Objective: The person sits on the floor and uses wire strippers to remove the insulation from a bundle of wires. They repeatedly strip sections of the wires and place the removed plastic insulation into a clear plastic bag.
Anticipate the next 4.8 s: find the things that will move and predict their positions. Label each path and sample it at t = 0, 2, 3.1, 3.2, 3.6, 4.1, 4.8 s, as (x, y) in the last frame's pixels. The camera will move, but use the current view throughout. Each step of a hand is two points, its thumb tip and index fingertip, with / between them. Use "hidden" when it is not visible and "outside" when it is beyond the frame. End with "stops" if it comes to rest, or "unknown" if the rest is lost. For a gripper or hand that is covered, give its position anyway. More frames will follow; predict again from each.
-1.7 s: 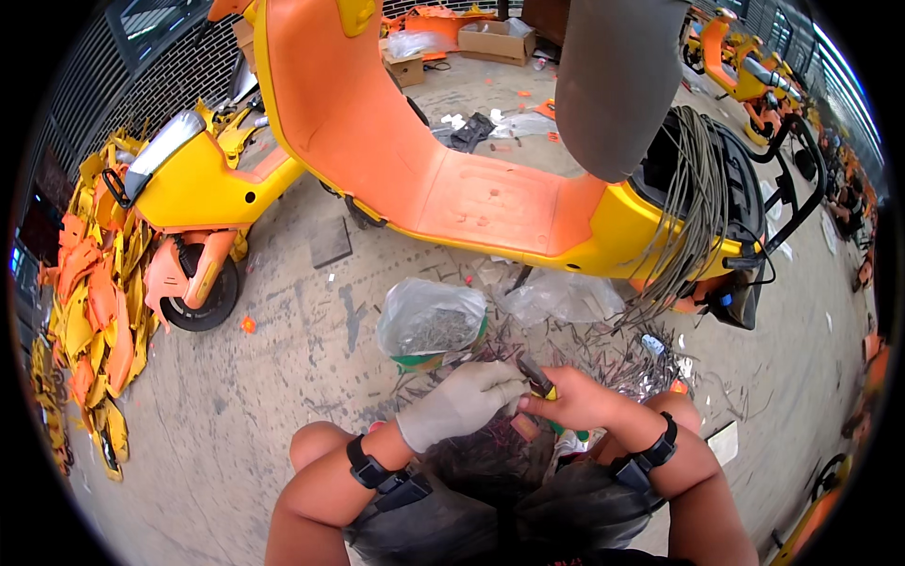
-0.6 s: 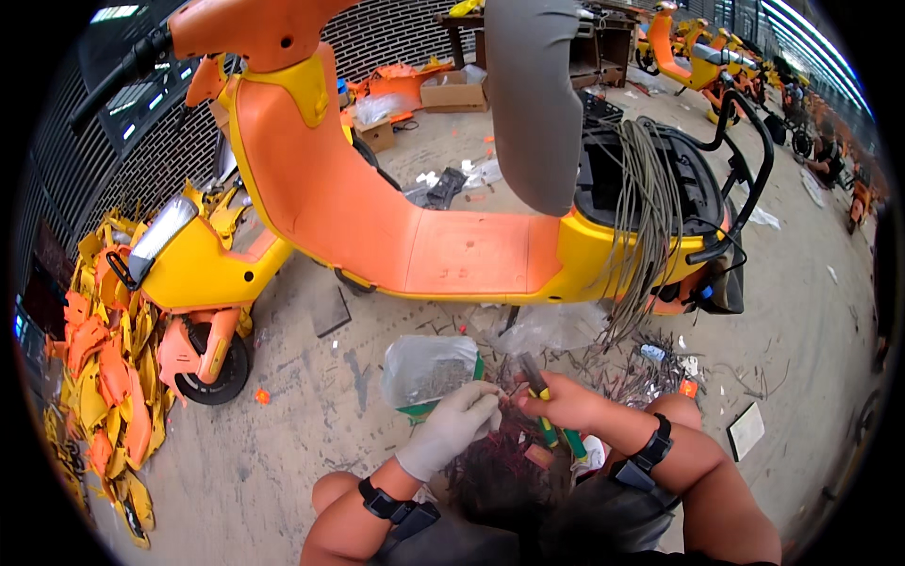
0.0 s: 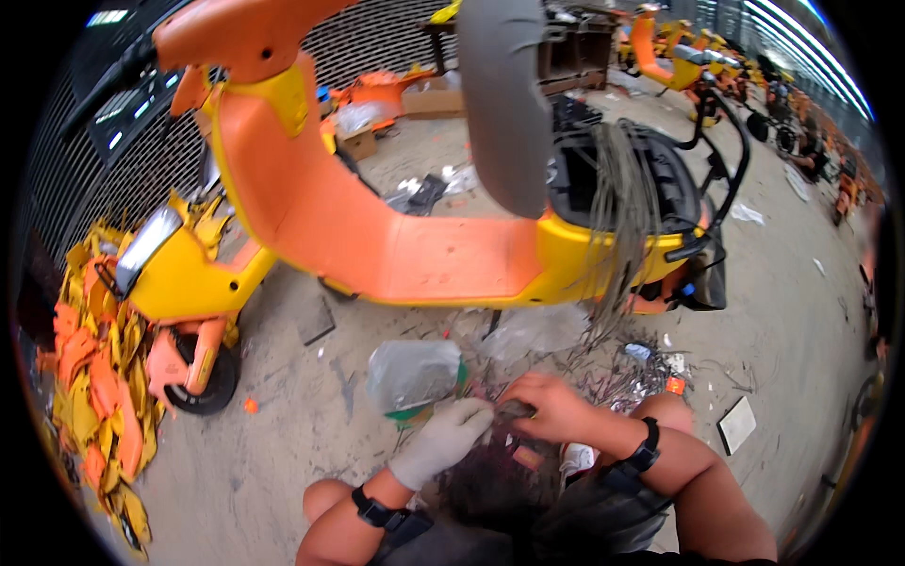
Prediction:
green and yellow handled pliers: (526, 412) (483, 418) (514, 407) (515, 408) (526, 407) (516, 398) (514, 406)
short thin wire piece: (496, 410) (458, 416) (469, 415) (470, 418) (434, 407) (478, 407) (484, 397)
left hand: (486, 415)/(486, 429) (454, 425)/(457, 414) (451, 424)/(450, 418) (449, 425)/(449, 420) (428, 415)/(425, 407) (465, 412)/(464, 397) (476, 408)/(472, 387)
right hand: (513, 422)/(499, 402) (476, 428)/(468, 408) (495, 420)/(496, 417) (496, 421)/(498, 419) (506, 419)/(512, 415) (490, 409)/(485, 408) (502, 419)/(485, 382)

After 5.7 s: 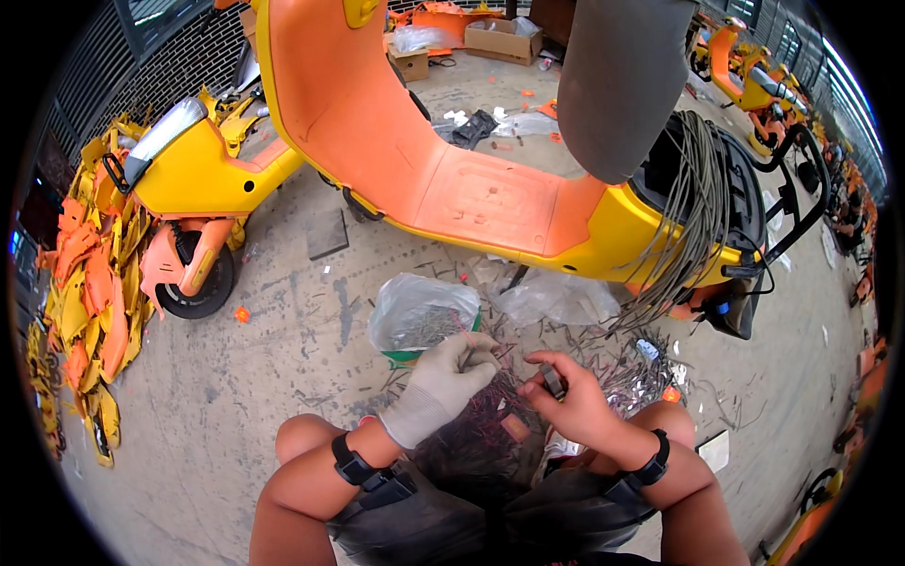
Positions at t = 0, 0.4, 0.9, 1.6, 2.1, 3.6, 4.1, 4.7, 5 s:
green and yellow handled pliers: (556, 385) (551, 381) (531, 379) (541, 380) (538, 382) (535, 385) (533, 386) (533, 381) (536, 377)
left hand: (490, 367)/(492, 346) (440, 331)/(432, 315) (389, 280)/(383, 271) (398, 286)/(386, 281) (399, 286)/(389, 278) (396, 279)/(389, 275) (404, 282)/(392, 275) (392, 283)/(387, 278) (397, 281)/(386, 280)

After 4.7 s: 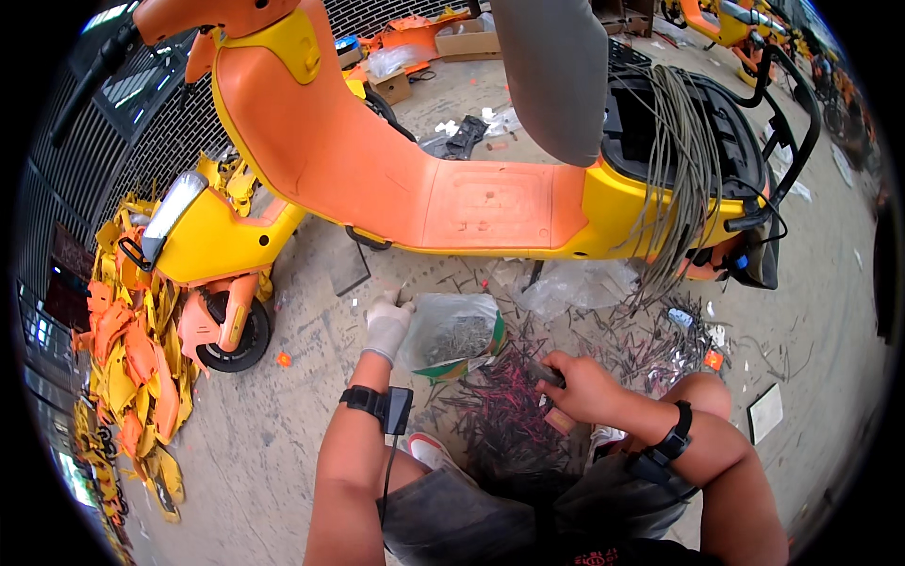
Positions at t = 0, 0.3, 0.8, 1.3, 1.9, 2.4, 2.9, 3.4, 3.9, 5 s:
green and yellow handled pliers: (553, 376) (555, 372) (561, 372) (567, 353) (561, 366) (548, 346) (552, 370) (542, 387) (533, 385) (568, 370)
short thin wire piece: hidden hidden (484, 310) (499, 340) (520, 357) (513, 342) (522, 366) (517, 386) (514, 391) (518, 361)
left hand: (411, 305)/(405, 301) (413, 302)/(403, 303) (473, 316)/(479, 320) (488, 337)/(500, 336) (516, 357)/(528, 367) (507, 347)/(517, 353) (517, 371)/(523, 382) (512, 387)/(514, 402) (514, 395)/(506, 414) (513, 379)/(523, 391)
right hand: (540, 385)/(545, 367) (538, 385)/(543, 363) (539, 388)/(539, 375) (542, 361)/(537, 346) (532, 369)/(519, 351) (528, 348)/(523, 329) (527, 377)/(529, 357) (527, 398)/(525, 375) (526, 399)/(522, 375) (542, 379)/(544, 375)

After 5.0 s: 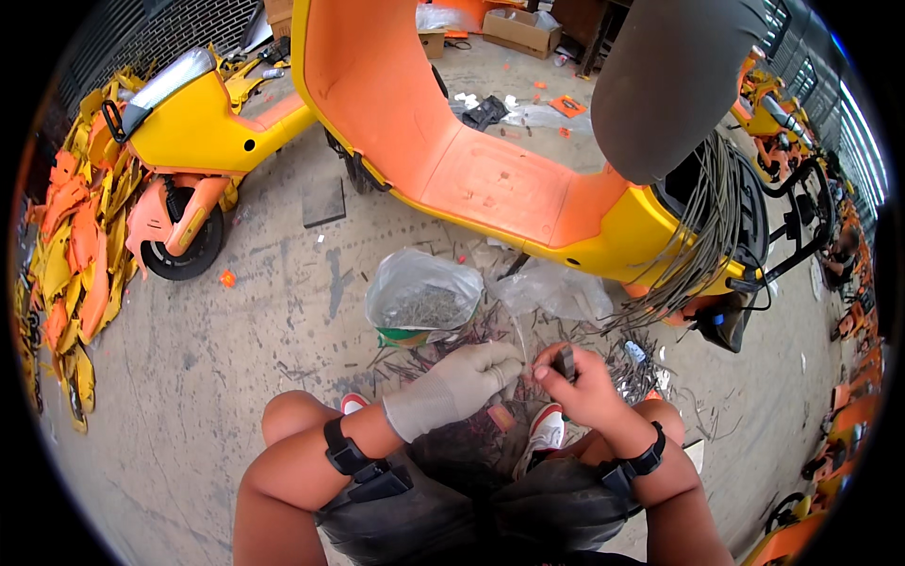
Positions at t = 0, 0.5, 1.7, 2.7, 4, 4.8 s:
green and yellow handled pliers: (567, 368) (563, 351) (511, 367) (530, 372) (546, 358) (547, 370)
short thin wire piece: (520, 347) (493, 312) (496, 319) (514, 359) (520, 333) (519, 362)
left hand: (516, 363)/(519, 379) (490, 320)/(500, 320) (485, 323)/(483, 312) (511, 355)/(508, 361) (501, 337)/(504, 338) (512, 373)/(510, 362)
right hand: (539, 371)/(540, 367) (568, 315)/(568, 294) (500, 393)/(480, 350) (521, 397)/(511, 376) (529, 368)/(525, 333) (526, 378)/(529, 355)

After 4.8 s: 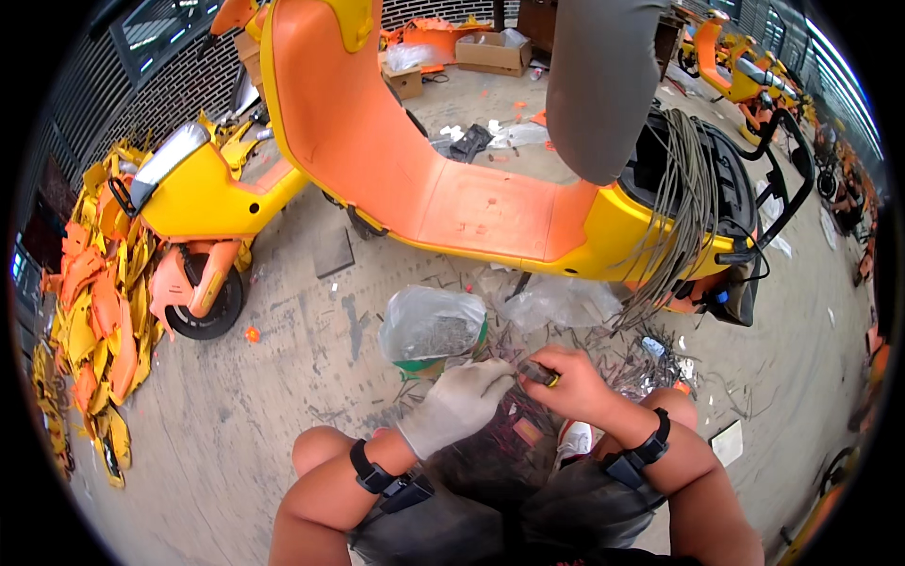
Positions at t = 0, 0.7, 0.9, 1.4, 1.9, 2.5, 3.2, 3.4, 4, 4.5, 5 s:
green and yellow handled pliers: (546, 376) (546, 368) (552, 365) (556, 371) (558, 376) (542, 363) (539, 366) (545, 362) (554, 365) (553, 358) (547, 351)
short thin wire piece: (516, 372) (497, 361) (464, 340) (465, 339) (473, 350) (509, 355) (511, 375) (515, 372) (516, 385) (516, 375) (511, 369)
left hand: (509, 384)/(507, 374) (483, 365)/(485, 362) (457, 345)/(459, 342) (458, 339)/(458, 340) (464, 344)/(472, 351) (507, 362)/(505, 376) (505, 384)/(497, 377) (505, 390)/(503, 379) (502, 402)/(497, 392) (497, 388)/(496, 379) (499, 381)/(492, 373)
right hand: (527, 386)/(526, 365) (531, 382)/(530, 364) (536, 372)/(537, 365) (528, 377)/(527, 371) (527, 379)/(528, 370) (516, 367)/(517, 347) (517, 374)/(533, 374) (521, 371)/(533, 373) (529, 374)/(542, 373) (530, 365)/(546, 367) (524, 355)/(534, 357)

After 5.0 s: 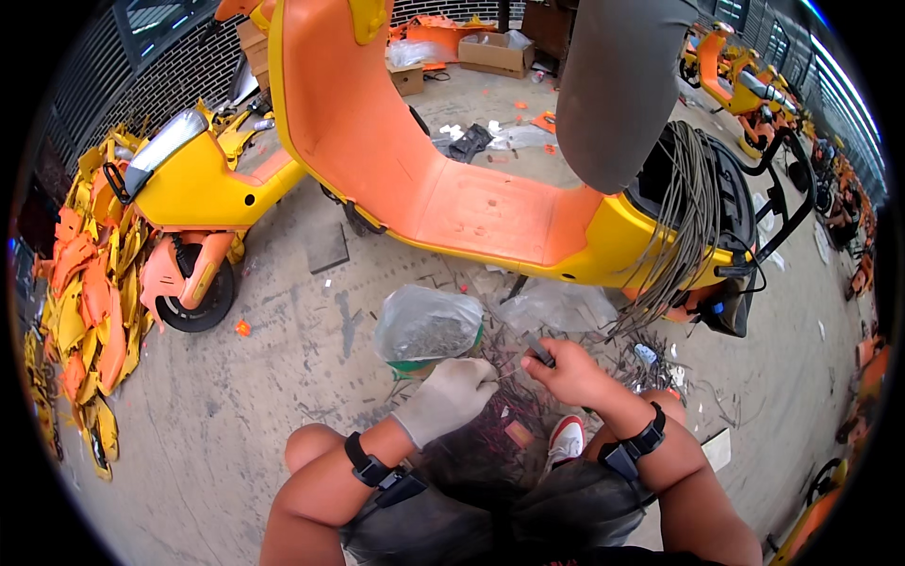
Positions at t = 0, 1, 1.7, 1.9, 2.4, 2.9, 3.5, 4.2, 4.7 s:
green and yellow handled pliers: (546, 357) (548, 367) (552, 360) (557, 358) (559, 356) (560, 366) (558, 370) (532, 389) (532, 391)
short thin wire piece: (509, 374) (508, 384) (511, 377) (512, 367) (510, 359) (514, 366) (500, 348) (514, 371) (515, 376)
left hand: (497, 386)/(490, 377) (491, 398)/(483, 387) (490, 386)/(484, 380) (493, 375)/(488, 369) (488, 376)/(484, 368) (491, 377)/(484, 376) (487, 363)/(486, 357) (505, 381)/(503, 378) (502, 397)/(503, 387)
right hand: (524, 360)/(532, 363) (526, 372)/(541, 378) (528, 366)/(539, 373) (531, 360)/(540, 369) (532, 353)/(541, 362) (532, 355)/(539, 369) (538, 356)/(537, 346) (511, 400)/(501, 375) (505, 399)/(503, 377)

